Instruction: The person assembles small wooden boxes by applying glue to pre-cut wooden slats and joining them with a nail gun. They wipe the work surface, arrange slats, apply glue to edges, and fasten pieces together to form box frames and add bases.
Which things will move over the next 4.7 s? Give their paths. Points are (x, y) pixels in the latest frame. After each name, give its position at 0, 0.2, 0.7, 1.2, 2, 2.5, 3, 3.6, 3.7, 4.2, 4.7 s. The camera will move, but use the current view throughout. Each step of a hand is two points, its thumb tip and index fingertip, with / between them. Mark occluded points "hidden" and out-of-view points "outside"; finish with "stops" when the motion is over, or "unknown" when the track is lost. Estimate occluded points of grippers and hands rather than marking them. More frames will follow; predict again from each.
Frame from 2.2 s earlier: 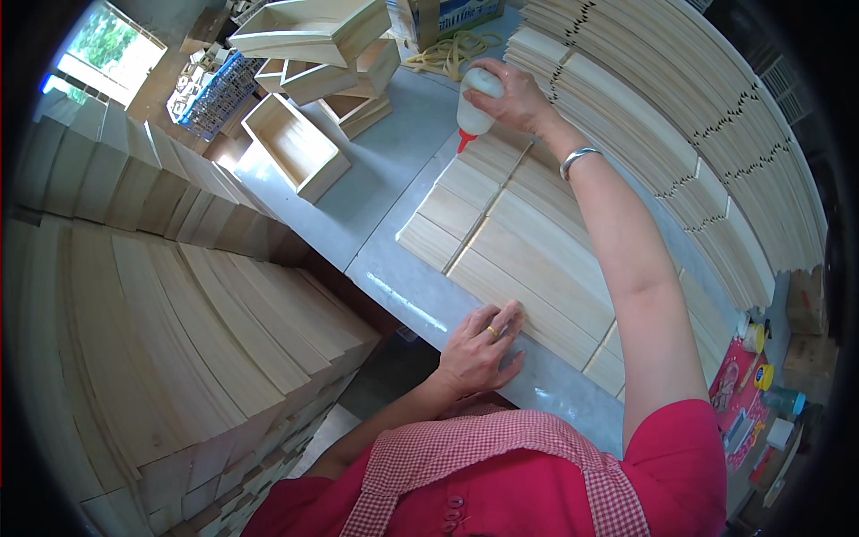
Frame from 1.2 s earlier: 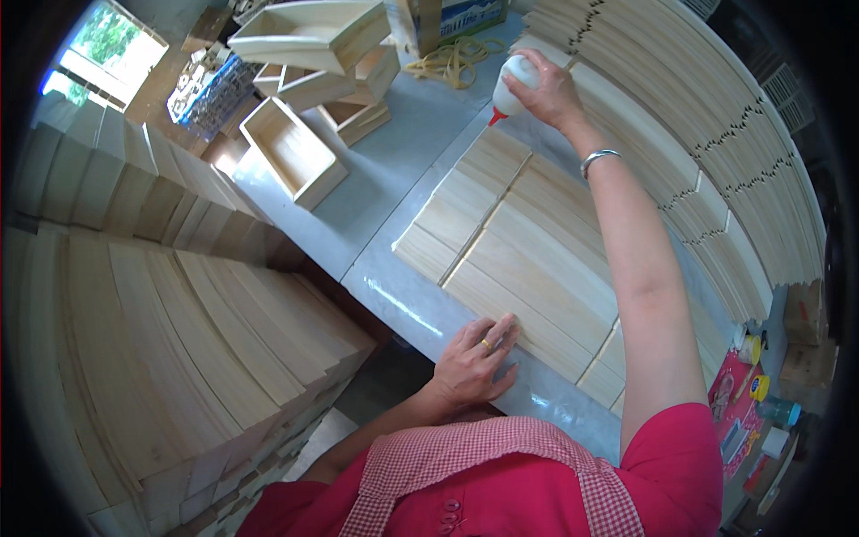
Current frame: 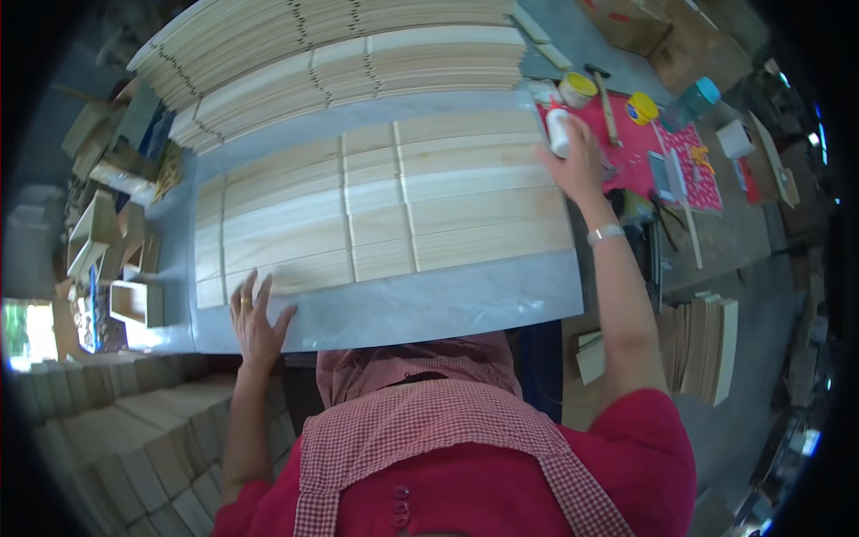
grooved wooden slat (box frame): (384, 260) (381, 264) (380, 221) (370, 242) (371, 210) (387, 259) (393, 260) (389, 265) (388, 267) (396, 266) (383, 270)
row of grooved wooden slats: (376, 188) (372, 188) (370, 151) (349, 154) stops
left hand: (288, 310)/(269, 277) (280, 301)/(269, 262) (286, 263)/(273, 230) (216, 301)/(218, 265) (274, 280)/(273, 268) (301, 287)/(308, 282) (305, 285)/(311, 267) (330, 350)/(300, 277) (333, 354)/(299, 280) (331, 347)/(302, 280) (319, 350)/(290, 283)
right hand: (537, 152)/(559, 121) (505, 265)/(499, 220) (500, 231)/(495, 199) (535, 246)/(538, 238) (496, 274)/(487, 266) (373, 326)/(379, 313) (396, 320)/(402, 307) (392, 315)/(396, 303) (390, 317)/(394, 305) (478, 281)/(511, 203) (462, 276)/(447, 193)

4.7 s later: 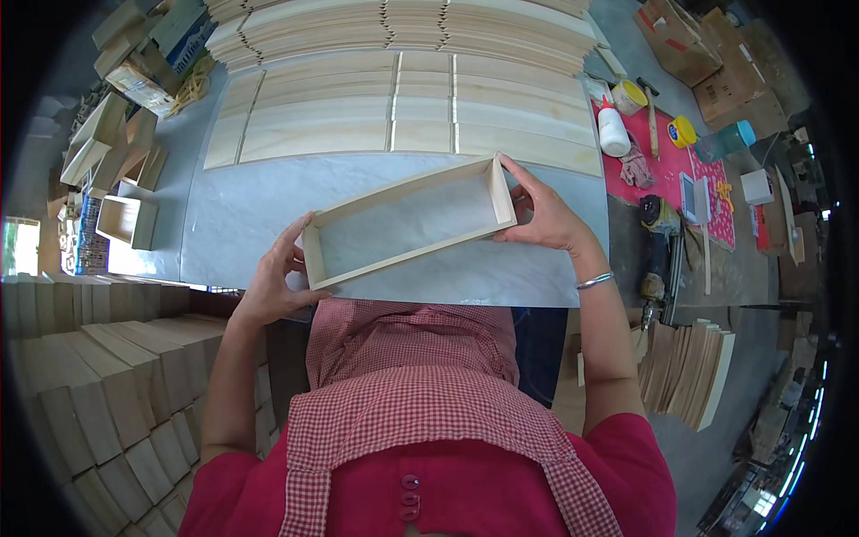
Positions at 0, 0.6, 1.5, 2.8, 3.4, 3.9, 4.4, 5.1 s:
grooved wooden slat (box frame): (409, 223) (416, 230) (472, 239) (427, 240) stops
yellow rubber band: hidden hidden hidden (436, 203) (432, 280) (419, 328) (427, 200) (438, 211)
left hand: (325, 296)/(309, 215) (324, 280)/(309, 197) (250, 117)/(243, 94) (409, 213)/(454, 179) (443, 322)/(446, 290) (375, 275)/(343, 321) (324, 256)/(291, 204) (327, 275)/(330, 216)
right hand: (499, 243)/(498, 156) (511, 271)/(522, 185) (549, 288)/(564, 202) (462, 248)/(484, 191) (451, 284)/(469, 262) (459, 357)/(460, 357) (547, 294)/(584, 240) (548, 284)/(564, 232)

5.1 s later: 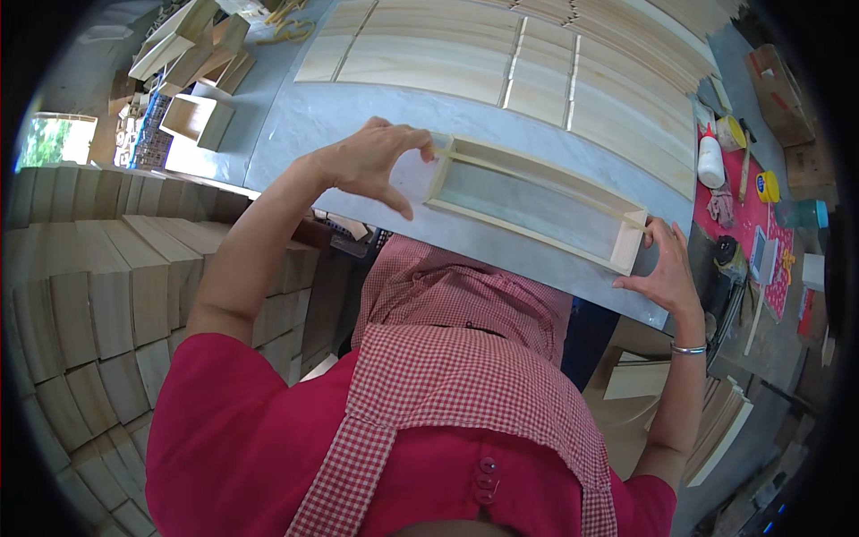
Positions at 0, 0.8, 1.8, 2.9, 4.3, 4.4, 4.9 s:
yellow rubber band: (537, 180) (522, 232) (527, 240) (527, 237) hidden hidden hidden
left hand: (406, 213)/(423, 155) (428, 198)/(434, 180) (421, 182)/(420, 178) (411, 199)/(420, 172) (430, 192)/(436, 170) (423, 201)/(429, 174) (423, 199)/(427, 175)
right hand: (617, 287)/(646, 240) (608, 274)/(618, 273) (646, 261)/(637, 257) (632, 278)/(642, 239) (615, 277)/(644, 203) (612, 279)/(639, 204) (699, 162)/(721, 168)

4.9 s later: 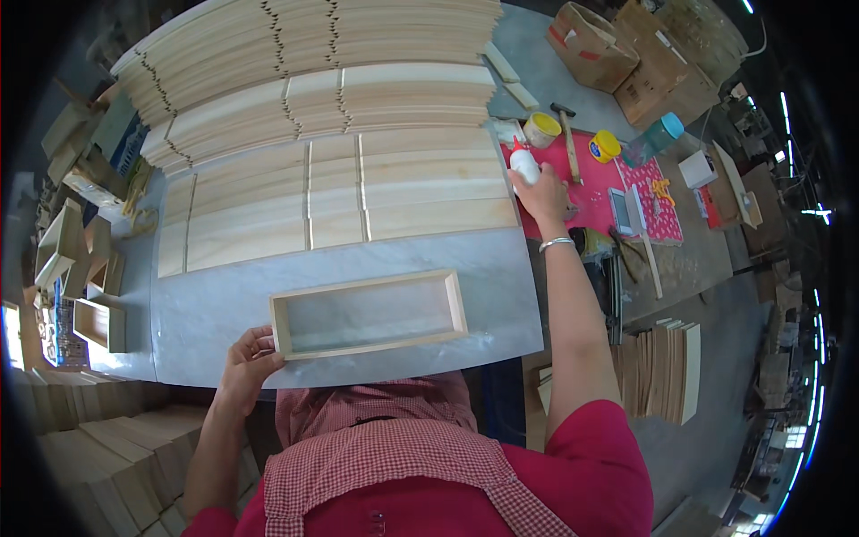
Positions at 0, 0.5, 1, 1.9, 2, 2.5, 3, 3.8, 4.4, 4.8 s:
white glue bottle with red nozzle: (523, 164) (558, 184) (347, 335) (330, 306) (328, 296) (376, 294) (472, 291) (529, 319) (388, 358) (355, 357)
left hand: (282, 355)/(279, 332) (301, 360)/(281, 327) (308, 349)/(286, 321) (309, 350)/(286, 322) unknown
right hand: (517, 176)/(542, 165) (560, 194)/(581, 188) (357, 348)/(379, 290) (333, 313)/(357, 268) (328, 305)/(355, 260) (377, 299)/(412, 261) (473, 293)/(511, 267) (531, 320)/(565, 299) (394, 366)/(422, 329) (355, 363)/(385, 325)

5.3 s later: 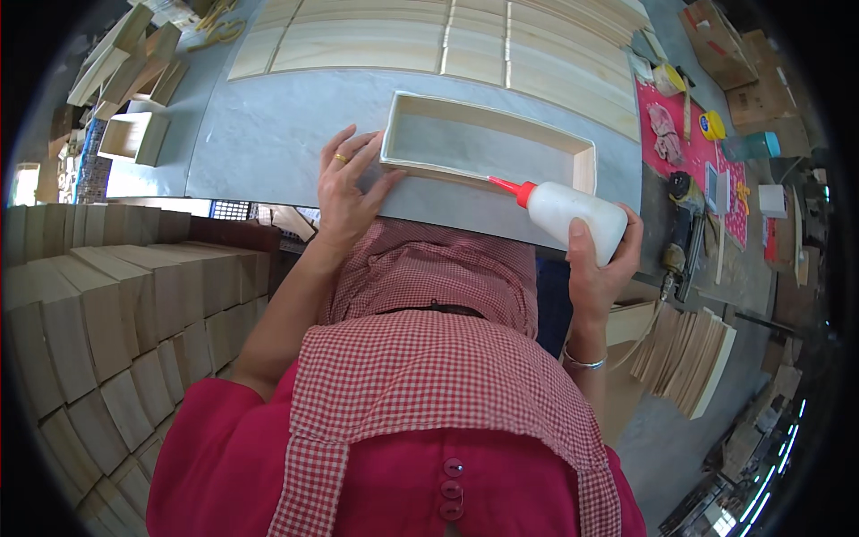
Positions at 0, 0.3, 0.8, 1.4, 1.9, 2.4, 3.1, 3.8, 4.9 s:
white glue bottle with red nozzle: (570, 217) (610, 238) (643, 258) (676, 116) (654, 111) stops
flat wooden base panel: (628, 322) (628, 322) (628, 322) (628, 322) (628, 322) (640, 331) (686, 221) (493, 150) (497, 156)
left hand: (395, 173)/(387, 135) (390, 172)/(383, 136) (388, 173)/(379, 136) (369, 175)/(364, 143) (332, 176)/(334, 142) (341, 180)/(341, 134) (360, 189)/(353, 166) (389, 176)/(379, 159) (378, 175)/(370, 165)
right hand: (573, 221)/(606, 206) (615, 241)/(641, 232) (649, 261)/(670, 260) (665, 120)/(692, 134) (701, 276)/(706, 282) (598, 313)/(609, 351) (631, 300)/(685, 258) (584, 205)/(566, 127) (602, 218)/(609, 205)

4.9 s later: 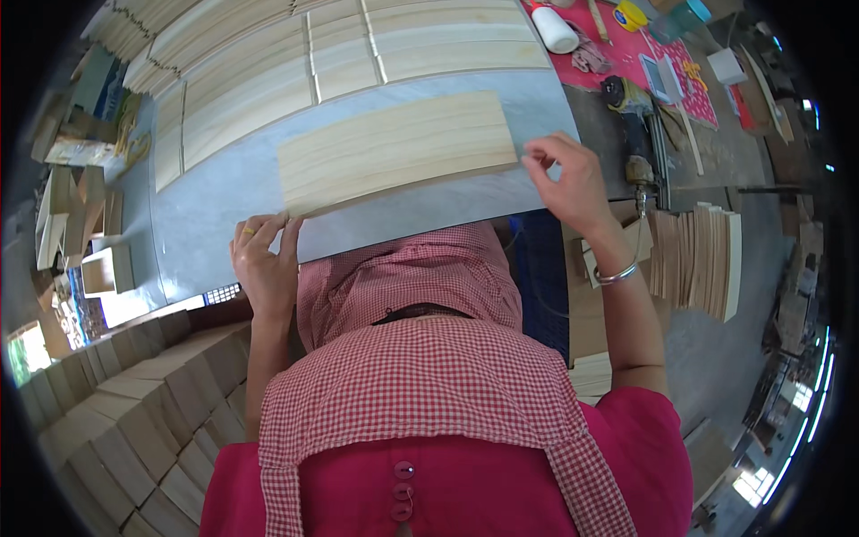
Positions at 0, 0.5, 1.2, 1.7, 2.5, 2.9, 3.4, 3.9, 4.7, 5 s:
grooved wooden slat (box frame): (405, 191) (405, 191) (405, 191) (405, 191) (405, 191) (405, 191) (417, 192) (436, 193) (354, 201) (353, 201)
flat wooden base panel: (397, 150) (391, 151) (390, 152) (390, 152) (390, 152) (390, 152) (416, 148) (441, 150) (451, 146) (448, 139)
yellow pneumatic nail gun: (629, 114) (629, 114) (629, 114) (651, 111) (590, 162) (585, 157) (576, 166) (566, 164) (533, 179) (457, 211)
left hand: (295, 221)/(286, 215) (290, 222)/(281, 221) (464, 179)/(440, 136) (484, 165)/(461, 128) (495, 160)/(468, 121) (494, 163)/(470, 121) (352, 206)/(332, 166) (388, 200)/(367, 162) (376, 227)/(347, 145) (373, 226)/(345, 145)
right hand: (527, 164)/(530, 147) (515, 167)/(526, 172) (620, 133)/(645, 120) (642, 136)/(654, 130) (582, 195)/(601, 178) (579, 198)/(600, 179) (574, 200)/(592, 176) (564, 199)/(582, 182) (539, 211)/(562, 217) (478, 254)/(502, 220)

